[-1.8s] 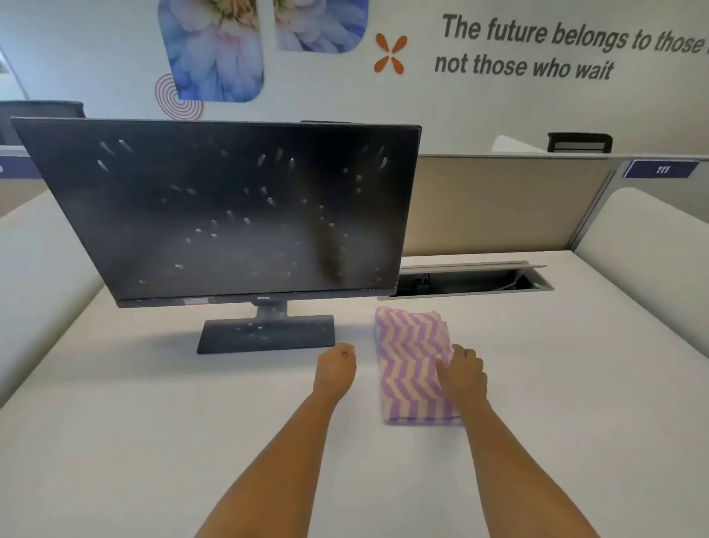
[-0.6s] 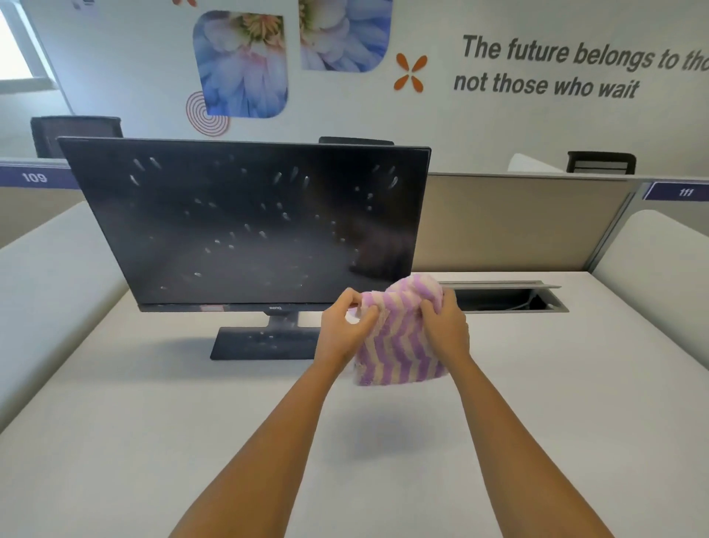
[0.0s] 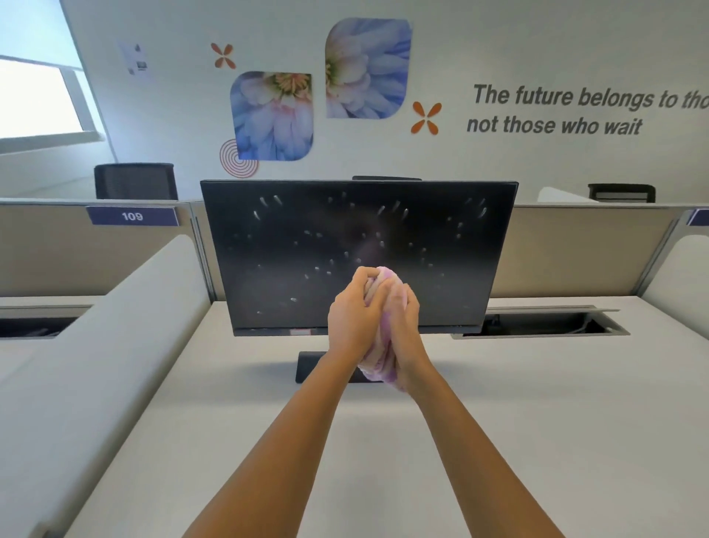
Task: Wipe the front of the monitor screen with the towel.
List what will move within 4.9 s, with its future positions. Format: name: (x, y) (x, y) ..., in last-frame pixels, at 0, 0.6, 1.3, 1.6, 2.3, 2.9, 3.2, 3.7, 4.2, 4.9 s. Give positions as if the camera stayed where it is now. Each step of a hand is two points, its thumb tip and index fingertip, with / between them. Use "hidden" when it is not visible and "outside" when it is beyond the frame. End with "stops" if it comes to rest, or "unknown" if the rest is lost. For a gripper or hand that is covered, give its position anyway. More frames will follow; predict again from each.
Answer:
purple and cream zigzag towel: (383, 327) (359, 198) (366, 208) (445, 211) (383, 209) (482, 212) (407, 210) (377, 209) (411, 211) (280, 211)
left hand: (382, 277)/(381, 275) (303, 177)/(308, 173) (309, 182)/(312, 182) (312, 180)/(314, 179) (307, 181)/(310, 180) (307, 184)/(310, 177) (307, 185)/(311, 177) (306, 185)/(309, 177) (301, 183)/(306, 175) (197, 188)/(204, 184)
right hand: (393, 282)/(393, 285) (362, 172)/(394, 161) (348, 188)/(352, 166) (423, 190)/(430, 169) (367, 190)/(369, 167) (476, 185)/(485, 170) (392, 184)/(402, 168) (360, 190)/(362, 165) (395, 188)/(400, 168) (260, 187)/(266, 168)

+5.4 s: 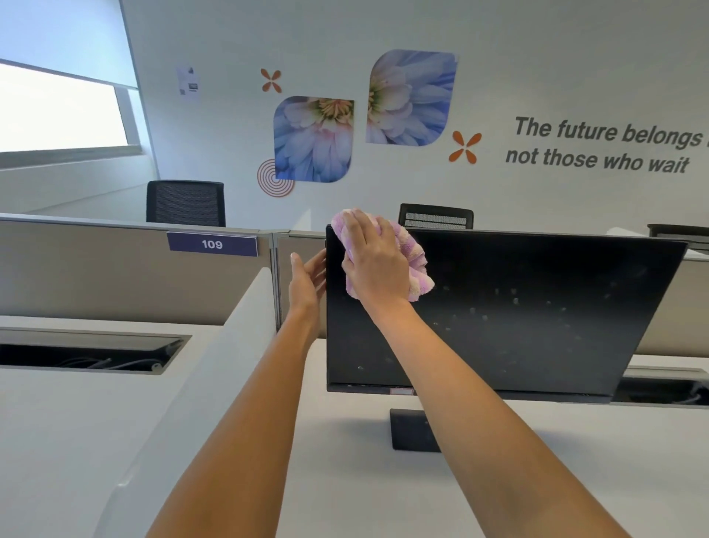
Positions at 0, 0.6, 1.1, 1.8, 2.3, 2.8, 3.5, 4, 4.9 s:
purple and cream zigzag towel: (388, 257) (402, 286) (394, 316) (395, 325) (400, 276) (395, 270) (413, 299) (425, 330) (507, 299)
left hand: (297, 255)/(332, 252) (295, 259)/(332, 253) (294, 260)/(333, 253) (293, 261)/(331, 255) (295, 262)/(330, 256) (294, 260)/(331, 254) (292, 262)/(331, 255) (300, 260)/(333, 255) (385, 238)/(370, 213)
right hand: (353, 256)/(353, 220) (383, 300)/(349, 275) (373, 332)/(341, 309) (376, 344)/(344, 325) (374, 292)/(346, 256) (366, 281)/(345, 240) (393, 298)/(370, 264) (405, 350)/(372, 328) (485, 300)/(459, 271)

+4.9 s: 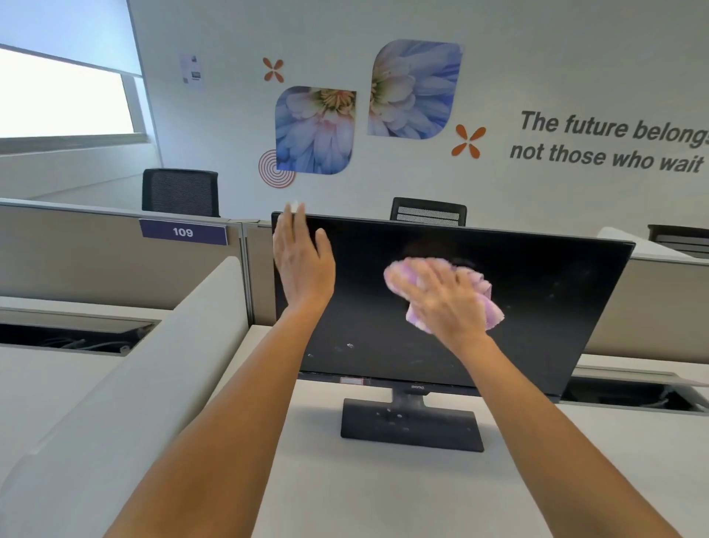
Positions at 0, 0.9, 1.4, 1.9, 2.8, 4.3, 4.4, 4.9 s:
purple and cream zigzag towel: (448, 294) (504, 273) (545, 282) (549, 324) (596, 288) (565, 326) (575, 301) (535, 355)
left hand: (320, 229)/(308, 204) (431, 233)/(424, 222) (445, 233)/(434, 222) (482, 242)/(469, 225) (496, 244)/(492, 227) stops
right hand: (428, 294)/(401, 265) (472, 268)/(456, 238) (520, 278)/(503, 248) (523, 335)/(495, 315) (605, 267)/(625, 237) (593, 294)/(618, 284) (600, 272)/(632, 256) (507, 370)/(493, 343)

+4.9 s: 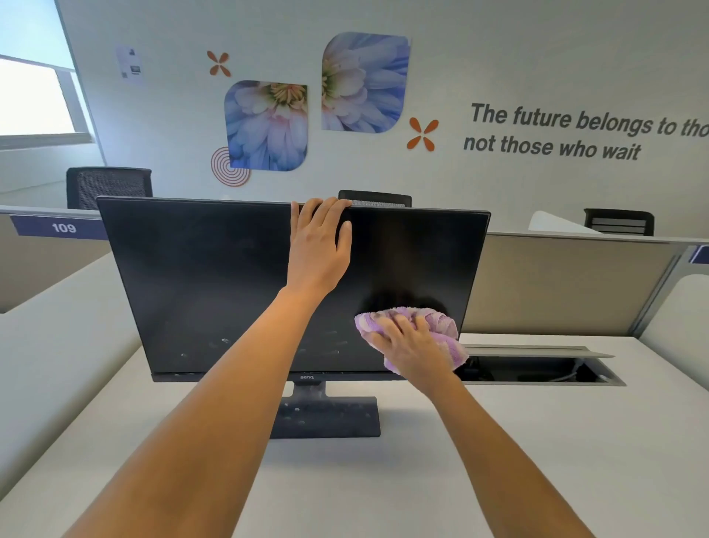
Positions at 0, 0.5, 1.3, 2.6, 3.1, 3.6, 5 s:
purple and cream zigzag towel: (415, 335) (404, 295) (370, 323) (279, 290) (275, 355) (225, 301) (194, 299)
left hand: (341, 220)/(344, 201) (338, 218)/(343, 201) (299, 240)/(301, 210) (156, 305)/(126, 280) (145, 311)/(130, 293) (124, 316)/(137, 308) (101, 319)/(143, 312)
right hand: (392, 353)/(371, 326) (375, 303)/(362, 269) (344, 334)/(328, 304) (266, 283)/(253, 253) (260, 368)/(229, 344) (202, 305)/(175, 275) (170, 289)/(156, 268)

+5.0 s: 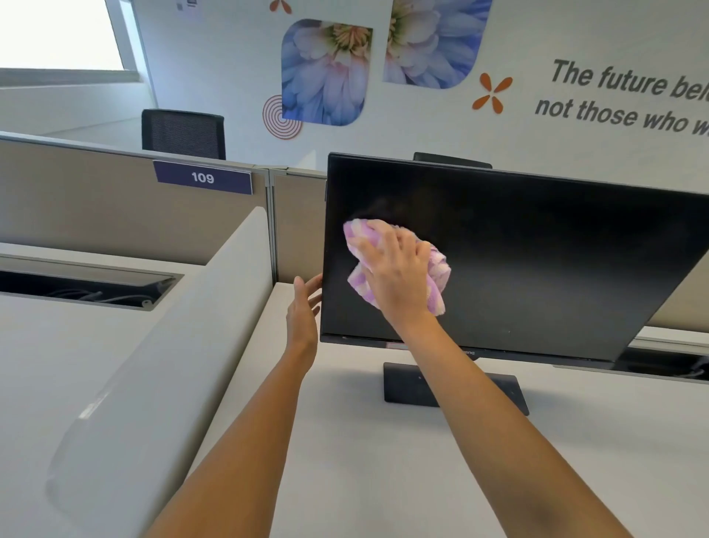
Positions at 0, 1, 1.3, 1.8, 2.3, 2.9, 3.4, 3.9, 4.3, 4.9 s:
purple and cream zigzag towel: (399, 268) (371, 366) (363, 370) (353, 389) (385, 395) (418, 398) (482, 401) (461, 398) (512, 402) (518, 403)
left hand: (299, 280)/(327, 275) (295, 281)/(327, 279) (295, 282)/(328, 279) (303, 285)/(328, 279) (312, 284)/(325, 276) (346, 285)/(328, 261) (415, 245)/(405, 212) (500, 194)/(494, 163) (504, 185)/(497, 169) (575, 190)/(559, 171)
right hand: (374, 256)/(359, 233) (350, 389)/(338, 342) (350, 377)/(343, 344) (334, 351)/(327, 330) (384, 367)/(372, 351) (410, 371)/(401, 357) (489, 361)/(478, 347) (454, 357)/(444, 344) (510, 382)/(505, 365) (508, 379)/(502, 364)

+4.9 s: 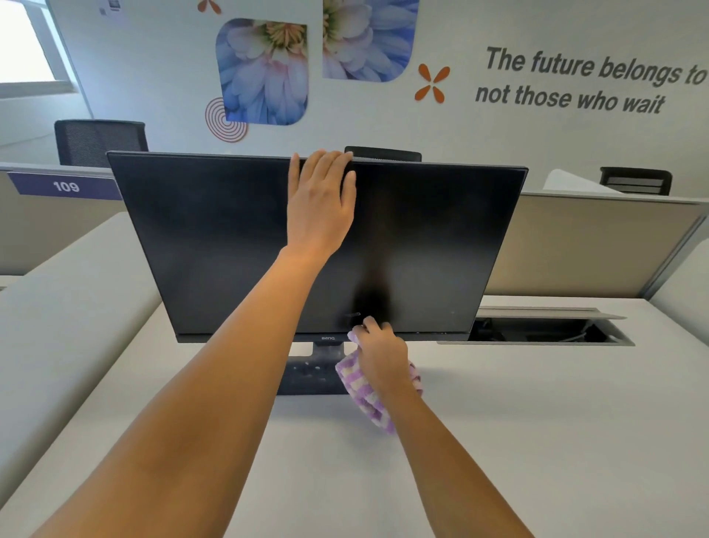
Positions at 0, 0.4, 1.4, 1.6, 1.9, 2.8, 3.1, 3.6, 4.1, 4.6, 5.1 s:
purple and cream zigzag towel: (371, 382) (427, 382) (482, 380) (460, 380) (454, 378) (465, 382) (455, 380) (480, 382) (476, 382) (469, 323) (438, 367)
left hand: (350, 170)/(347, 154) (364, 163)/(363, 158) (364, 162)/(360, 160) (364, 162)/(360, 160) (364, 163)/(362, 160) stops
right hand: (364, 360)/(358, 346) (418, 350)/(417, 335) (481, 350)/(479, 336) (457, 350)/(447, 341) (441, 350)/(441, 338) (459, 356)/(466, 339) (461, 340)/(465, 330) (476, 350)/(484, 336) (482, 344)/(490, 334) (492, 285)/(502, 275) (424, 345)/(429, 330)

